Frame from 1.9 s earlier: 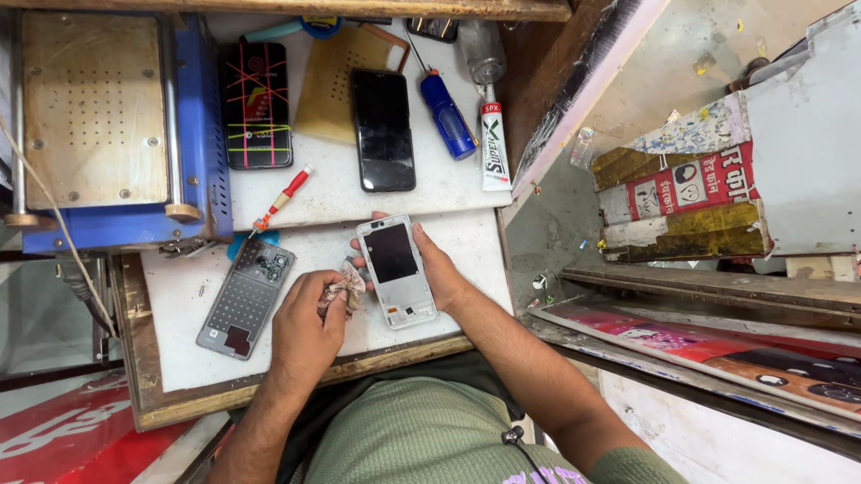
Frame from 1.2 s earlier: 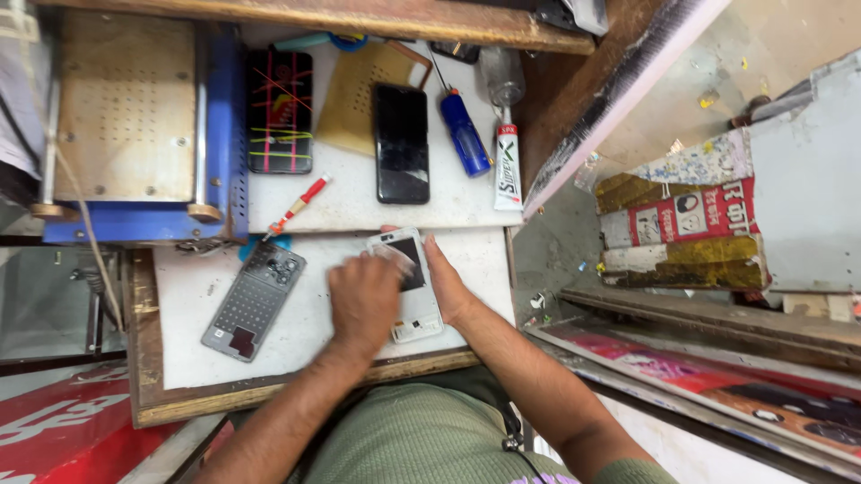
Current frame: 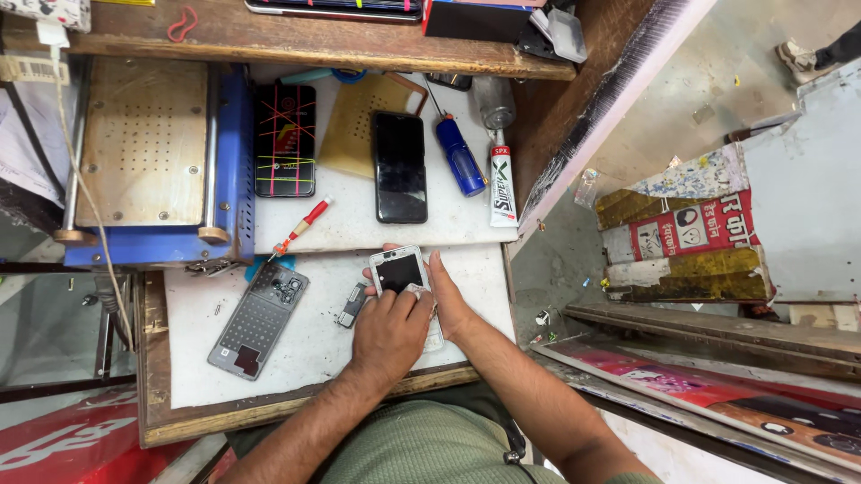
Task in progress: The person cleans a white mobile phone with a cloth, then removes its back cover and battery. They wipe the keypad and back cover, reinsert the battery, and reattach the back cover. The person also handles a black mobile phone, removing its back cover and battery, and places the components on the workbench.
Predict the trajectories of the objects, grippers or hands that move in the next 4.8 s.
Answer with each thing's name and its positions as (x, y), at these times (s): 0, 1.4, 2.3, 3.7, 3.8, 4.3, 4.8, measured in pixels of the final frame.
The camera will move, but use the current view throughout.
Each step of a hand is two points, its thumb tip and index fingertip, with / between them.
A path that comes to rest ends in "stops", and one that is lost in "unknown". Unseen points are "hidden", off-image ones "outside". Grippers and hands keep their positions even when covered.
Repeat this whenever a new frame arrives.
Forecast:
white phone body with exposed battery: (404, 285) (401, 295) (407, 306) (407, 314) stops
crumpled pink patterned cloth: (416, 292) (410, 292) (385, 269) (370, 271) (370, 268) (386, 350) (452, 373)
left hand: (426, 314)/(427, 294) (418, 314)/(427, 294) (376, 284)/(384, 260) (378, 301)/(383, 284) (379, 292)/(385, 275) (393, 382)/(395, 369) (442, 371)/(440, 362)
right hand: (436, 235)/(372, 236) (433, 244)/(370, 238) (422, 237)/(373, 235) (412, 253)/(376, 241) (414, 254)/(379, 242) (418, 255)/(377, 241) (425, 261)/(383, 242)

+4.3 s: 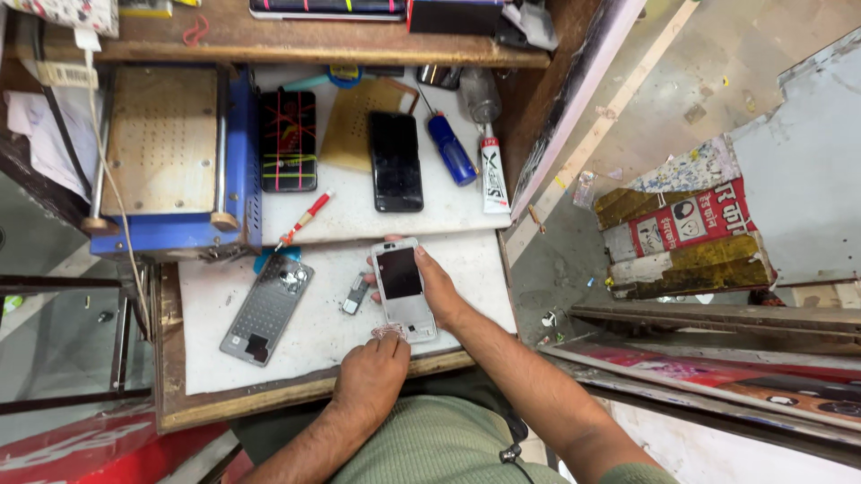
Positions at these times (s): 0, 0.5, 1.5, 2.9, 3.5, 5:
white phone body with exposed battery: (404, 290) (408, 291) (409, 276) (411, 280) (427, 276) (385, 263)
crumpled pink patterned cloth: (389, 332) (453, 350) (363, 326) (183, 306) stops
small gray phone speaker module: (355, 293) (355, 293) (355, 293) (355, 293) (330, 281) (320, 289)
left hand: (397, 362)/(398, 349) (443, 348)/(441, 340) (351, 331)/(357, 314) (369, 317)/(362, 295) (329, 301)/(315, 275) (305, 296)/(290, 280)
right hand: (413, 231)/(375, 223) (419, 236)/(381, 224) (432, 222)/(387, 216) (430, 269)/(430, 235) (452, 267)/(453, 235) (410, 261)/(413, 222)

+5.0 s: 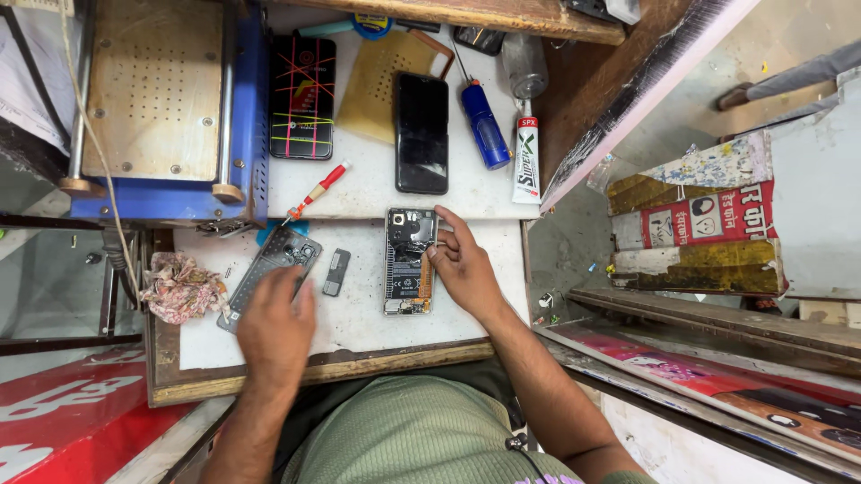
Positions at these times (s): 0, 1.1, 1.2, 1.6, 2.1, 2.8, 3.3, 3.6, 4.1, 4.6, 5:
white phone body with exposed battery: (409, 261) (383, 265) stops
crumpled pink patterned cloth: (180, 288) (180, 288) (178, 282) (309, 287) (341, 311) (343, 330) (274, 302) (291, 282) (319, 300) (313, 300) (330, 321)
gray dotted phone back cover: (270, 272) (369, 296) (371, 294) (360, 294) (375, 268) (365, 273) (365, 282) (377, 308) (375, 341) (388, 325) (383, 346)
left hand: (313, 280)/(297, 262) (243, 291)/(212, 273) (210, 297)/(171, 272) (308, 306)/(300, 293) (347, 294)/(344, 298) (343, 304)/(344, 312) (280, 305)/(271, 292) (292, 291)/(291, 270) (321, 301)/(321, 284) (307, 301)/(306, 282) (332, 315)/(331, 302)
right hand: (429, 251)/(437, 207) (378, 280)/(352, 258) (378, 277)/(353, 252) (359, 281)/(350, 259) (378, 249)/(369, 250) (363, 251)/(357, 254) (360, 261)/(356, 264) (367, 288)/(362, 282) (355, 307)/(316, 290) (363, 274)/(334, 239) (349, 297)/(321, 252)

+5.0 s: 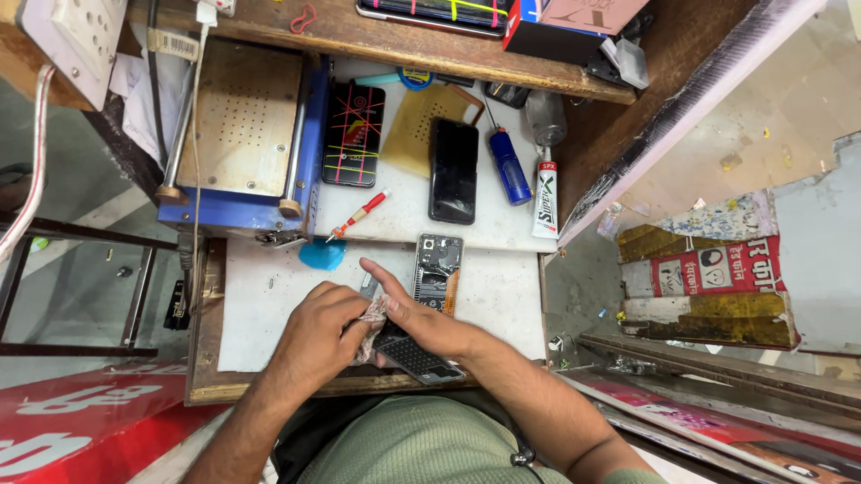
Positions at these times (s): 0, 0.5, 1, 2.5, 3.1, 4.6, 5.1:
crumpled pink patterned cloth: (373, 323) (374, 322) (320, 336) (329, 301) (360, 350) (237, 331) (237, 331)
gray dotted phone back cover: (414, 354) (413, 350) (411, 319) (365, 309) (383, 291) (381, 292) (390, 285)
left hand: (370, 321)/(370, 310) (377, 319)/(375, 306) (325, 321)/(332, 315) (320, 266)/(323, 270) (361, 323)/(357, 327) (360, 313)/(351, 315) (325, 320)/(323, 303)
right hand: (392, 302)/(364, 265) (396, 297)/(367, 261) (446, 240)/(397, 219) (362, 310)/(361, 305) (383, 288)/(379, 286) (387, 299)/(391, 298) (400, 286)/(390, 283)

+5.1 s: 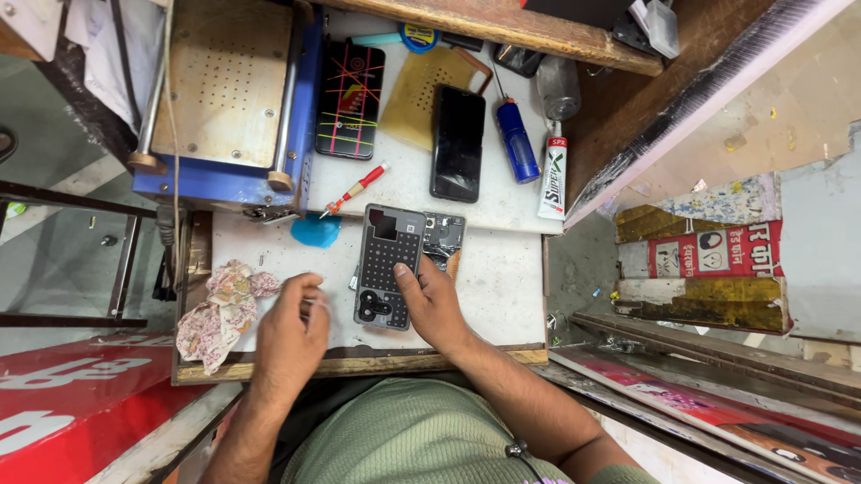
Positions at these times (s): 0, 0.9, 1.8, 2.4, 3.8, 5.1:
white phone body with exposed battery: (443, 242) (443, 242) (443, 242) (443, 242) (443, 242) (432, 279)
crumpled pink patterned cloth: (223, 313) (223, 313) (223, 313) (223, 313) (236, 285) (468, 340)
gray dotted phone back cover: (389, 266) (377, 278) (373, 283) (375, 282) (313, 273) (313, 273)
left hand: (319, 301)/(316, 283) (352, 301)/(364, 296) (350, 310)/(362, 301) (349, 303)/(361, 300) (235, 298)/(200, 273) (458, 342)/(458, 318)
right hand: (399, 267)/(388, 264) (387, 282)/(381, 278) (384, 286)/(378, 284) (385, 285)/(380, 282) (500, 266)/(488, 261) (460, 250)/(402, 248)

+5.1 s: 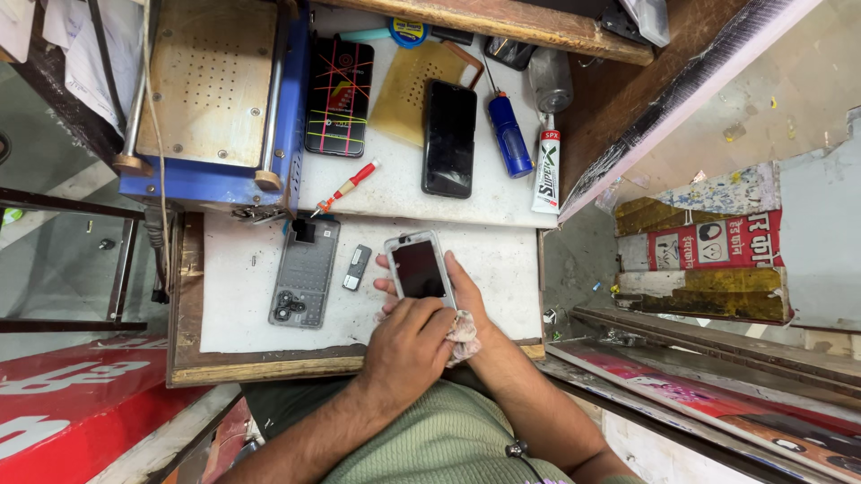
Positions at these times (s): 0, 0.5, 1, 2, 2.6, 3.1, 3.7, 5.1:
white phone body with exposed battery: (421, 276) (437, 271) (443, 277) (429, 258) stops
crumpled pink patterned cloth: (461, 336) (476, 314) (473, 368) (312, 351) (368, 344) (357, 330) hidden (198, 286)
left hand: (451, 338)/(450, 315) (450, 323)/(462, 297) (452, 360)/(464, 350) (284, 350)/(306, 334) (346, 348)/(361, 343) (358, 333)/(354, 296) (388, 332)/(395, 337) (219, 280)/(195, 263)
right hand: (452, 246)/(393, 246) (463, 234)/(407, 230) (483, 232)/(431, 210) (410, 241)/(456, 203) (427, 259)/(442, 222) (377, 346)/(348, 301) (380, 334)/(350, 313) unknown

